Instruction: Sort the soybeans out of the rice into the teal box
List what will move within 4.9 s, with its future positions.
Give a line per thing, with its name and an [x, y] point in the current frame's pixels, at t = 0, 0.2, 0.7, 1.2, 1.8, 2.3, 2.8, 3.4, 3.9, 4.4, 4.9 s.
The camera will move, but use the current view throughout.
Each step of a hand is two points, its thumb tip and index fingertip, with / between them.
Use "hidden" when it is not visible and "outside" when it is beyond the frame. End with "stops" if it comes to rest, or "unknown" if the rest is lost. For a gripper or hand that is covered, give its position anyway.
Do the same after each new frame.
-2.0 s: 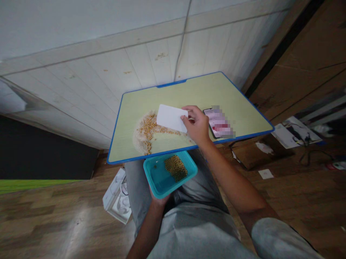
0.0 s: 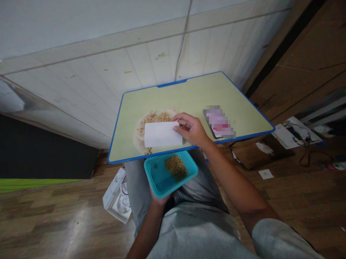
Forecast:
white plastic card: [163, 134] [160, 139] [158, 141] [162, 131] [159, 132] [158, 134] [158, 132] [166, 121] [168, 121] [168, 124] [167, 126]
right hand: [173, 129]/[171, 123] [170, 134]/[168, 127] [165, 136]/[162, 130] [171, 127]/[169, 122] [169, 129]/[166, 122] [168, 130]/[164, 124] [168, 128]/[164, 122] [175, 120]/[173, 113] [177, 118]/[175, 113] [177, 119]/[175, 114] [177, 121]/[174, 116]

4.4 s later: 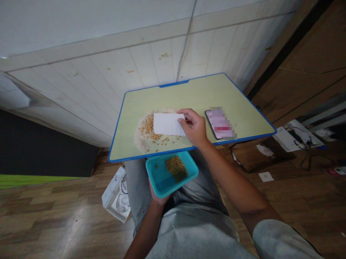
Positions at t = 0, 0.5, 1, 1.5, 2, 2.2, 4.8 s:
white plastic card: [170, 124] [169, 126] [167, 126] [166, 132] [169, 131] [174, 128] [177, 131]
right hand: [179, 119]/[177, 114] [179, 121]/[175, 116] [177, 121]/[174, 117] [175, 124]/[171, 120] [177, 122]/[175, 119] [183, 120]/[181, 116] [187, 121]/[183, 119]

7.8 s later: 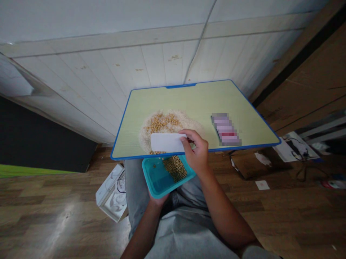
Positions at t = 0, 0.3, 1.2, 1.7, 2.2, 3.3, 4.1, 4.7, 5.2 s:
white plastic card: [169, 142] [169, 143] [167, 143] [163, 144] [170, 142] [195, 125] [195, 130] [186, 136] [180, 136]
right hand: [181, 137]/[177, 135] [182, 138]/[177, 136] [180, 138]/[175, 136] [176, 139]/[171, 137] [183, 138]/[180, 134] [208, 125]/[207, 121] [208, 129]/[206, 126] [200, 133]/[198, 129] [193, 132]/[190, 129]

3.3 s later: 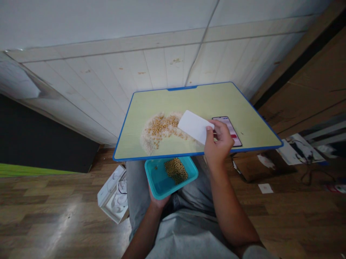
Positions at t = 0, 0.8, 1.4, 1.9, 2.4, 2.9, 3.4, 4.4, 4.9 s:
white plastic card: [196, 127] [196, 132] [187, 138] [181, 138] [177, 140] [175, 145] [185, 135] [198, 125] [205, 132]
right hand: [209, 127]/[207, 123] [208, 131]/[207, 128] [201, 135]/[198, 131] [194, 134]/[191, 131] [189, 136]/[186, 132] [186, 139]/[183, 136] [199, 133]/[199, 130] [211, 126]/[213, 122] [218, 130]/[218, 126]

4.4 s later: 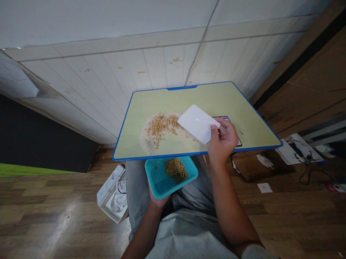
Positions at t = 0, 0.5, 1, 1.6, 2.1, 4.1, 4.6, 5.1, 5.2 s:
white plastic card: [198, 124] [205, 132] [199, 130] [194, 115] [193, 110] [192, 113] [190, 115] stops
right hand: [211, 125]/[213, 121] [218, 130]/[218, 125] [212, 127]/[213, 123] [207, 119]/[204, 113] [201, 122]/[199, 115] [200, 125]/[197, 113] [199, 126]/[195, 116] stops

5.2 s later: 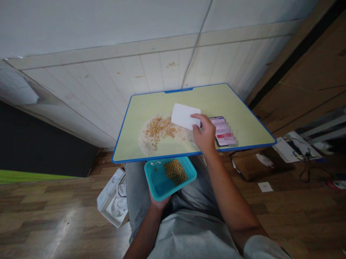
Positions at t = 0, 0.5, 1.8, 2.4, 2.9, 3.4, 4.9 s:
white plastic card: [186, 117] [182, 120] [176, 126] [175, 128] [175, 127] [173, 129] [182, 125]
right hand: [195, 127]/[189, 118] [193, 130]/[185, 121] [189, 132]/[181, 127] [188, 134]/[181, 128] [188, 133]/[181, 128] [187, 135]/[179, 130] [194, 131]/[187, 125]

